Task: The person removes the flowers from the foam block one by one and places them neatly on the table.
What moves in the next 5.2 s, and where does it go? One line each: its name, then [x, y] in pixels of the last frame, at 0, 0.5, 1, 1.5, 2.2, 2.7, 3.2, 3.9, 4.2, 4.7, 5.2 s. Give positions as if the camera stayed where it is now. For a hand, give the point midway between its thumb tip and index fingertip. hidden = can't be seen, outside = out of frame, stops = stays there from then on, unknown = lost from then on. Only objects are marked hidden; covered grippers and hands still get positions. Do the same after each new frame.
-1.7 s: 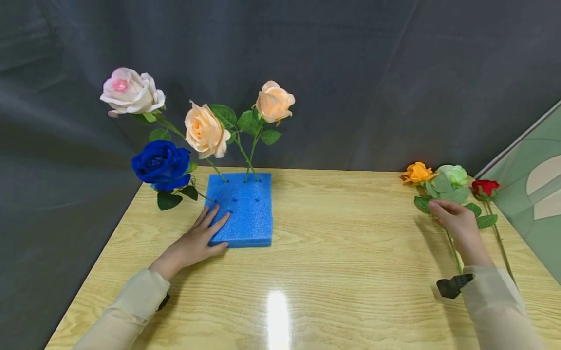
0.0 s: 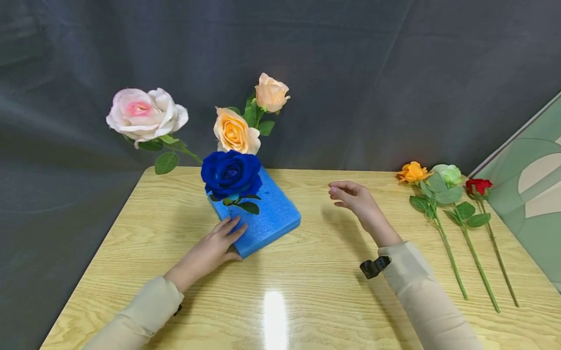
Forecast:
blue foam block: [257, 212] [258, 217] [258, 217] [258, 217] [259, 218] [258, 216] [259, 214] [265, 212] stops
blue rose: [231, 185] [259, 182] [260, 182] [260, 182] [261, 182] [276, 183] [298, 166] [306, 148] [310, 144] [313, 138] [316, 139]
pale pink rose: [156, 127] [168, 138] [169, 139] [169, 139] [169, 139] [169, 139] [170, 140] [189, 152] [205, 158] [231, 166] [230, 165]
left hand: [251, 243] [264, 241] [238, 227] [228, 210] [232, 207] [233, 208] [233, 208] [237, 214] [241, 213] [247, 214] [246, 211]
right hand: [337, 186] [319, 188] [300, 193] [276, 201] [251, 208] [249, 209] [258, 200] [274, 192] [280, 189] [289, 187] [292, 188]

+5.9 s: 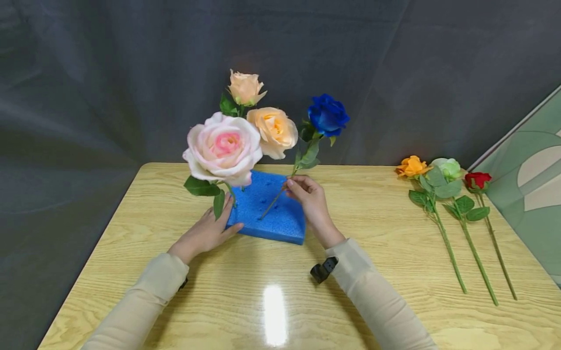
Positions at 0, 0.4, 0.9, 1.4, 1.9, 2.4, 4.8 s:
blue rose: [320, 132] [344, 125] [366, 127] [376, 132] [380, 137] [386, 142] [396, 178]
right hand: [294, 181] [316, 174] [345, 174] [362, 178] [376, 184] [393, 189] [417, 212]

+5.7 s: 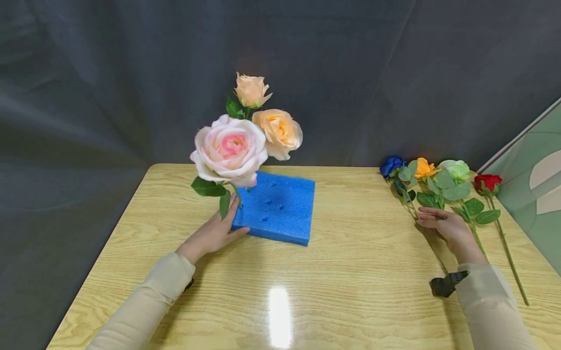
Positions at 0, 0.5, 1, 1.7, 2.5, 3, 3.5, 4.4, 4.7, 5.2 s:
pale pink rose: [228, 166] [228, 166] [228, 166] [230, 166] [243, 165] [241, 167] [240, 164] [240, 164] [240, 164] [248, 174]

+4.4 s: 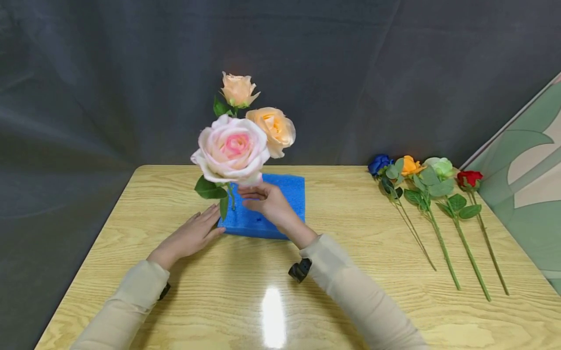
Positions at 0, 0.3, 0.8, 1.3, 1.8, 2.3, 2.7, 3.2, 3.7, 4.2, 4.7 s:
pale pink rose: [230, 164] [230, 164] [239, 174] [275, 167] [308, 152] [311, 147] [317, 147] [314, 143] [315, 142] [316, 141] [324, 143]
right hand: [247, 195] [241, 197] [238, 195] [250, 197] [257, 190] [259, 193] [259, 194] [256, 197] [258, 195] [260, 193] [263, 192]

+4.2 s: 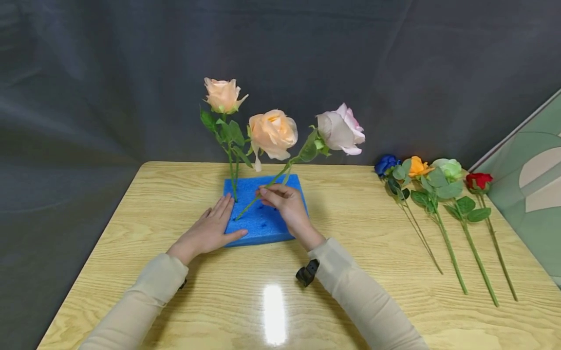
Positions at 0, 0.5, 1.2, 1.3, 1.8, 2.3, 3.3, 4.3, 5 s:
pale pink rose: [323, 140] [331, 142] [338, 146] [339, 146] [340, 144] [399, 137] [416, 119] [395, 138] [378, 162]
right hand: [266, 192] [268, 191] [272, 190] [272, 190] [275, 189] [320, 167] [372, 180] [393, 201] [396, 210]

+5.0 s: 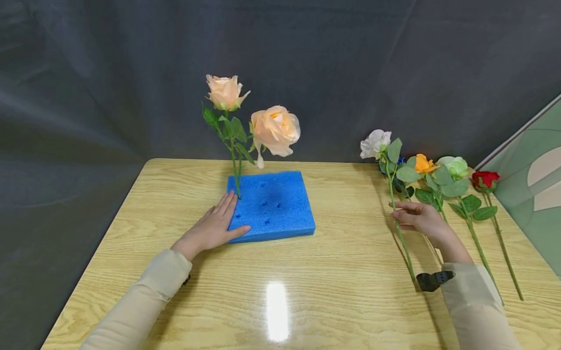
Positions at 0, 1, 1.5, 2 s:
pale pink rose: [382, 159] [376, 173] stops

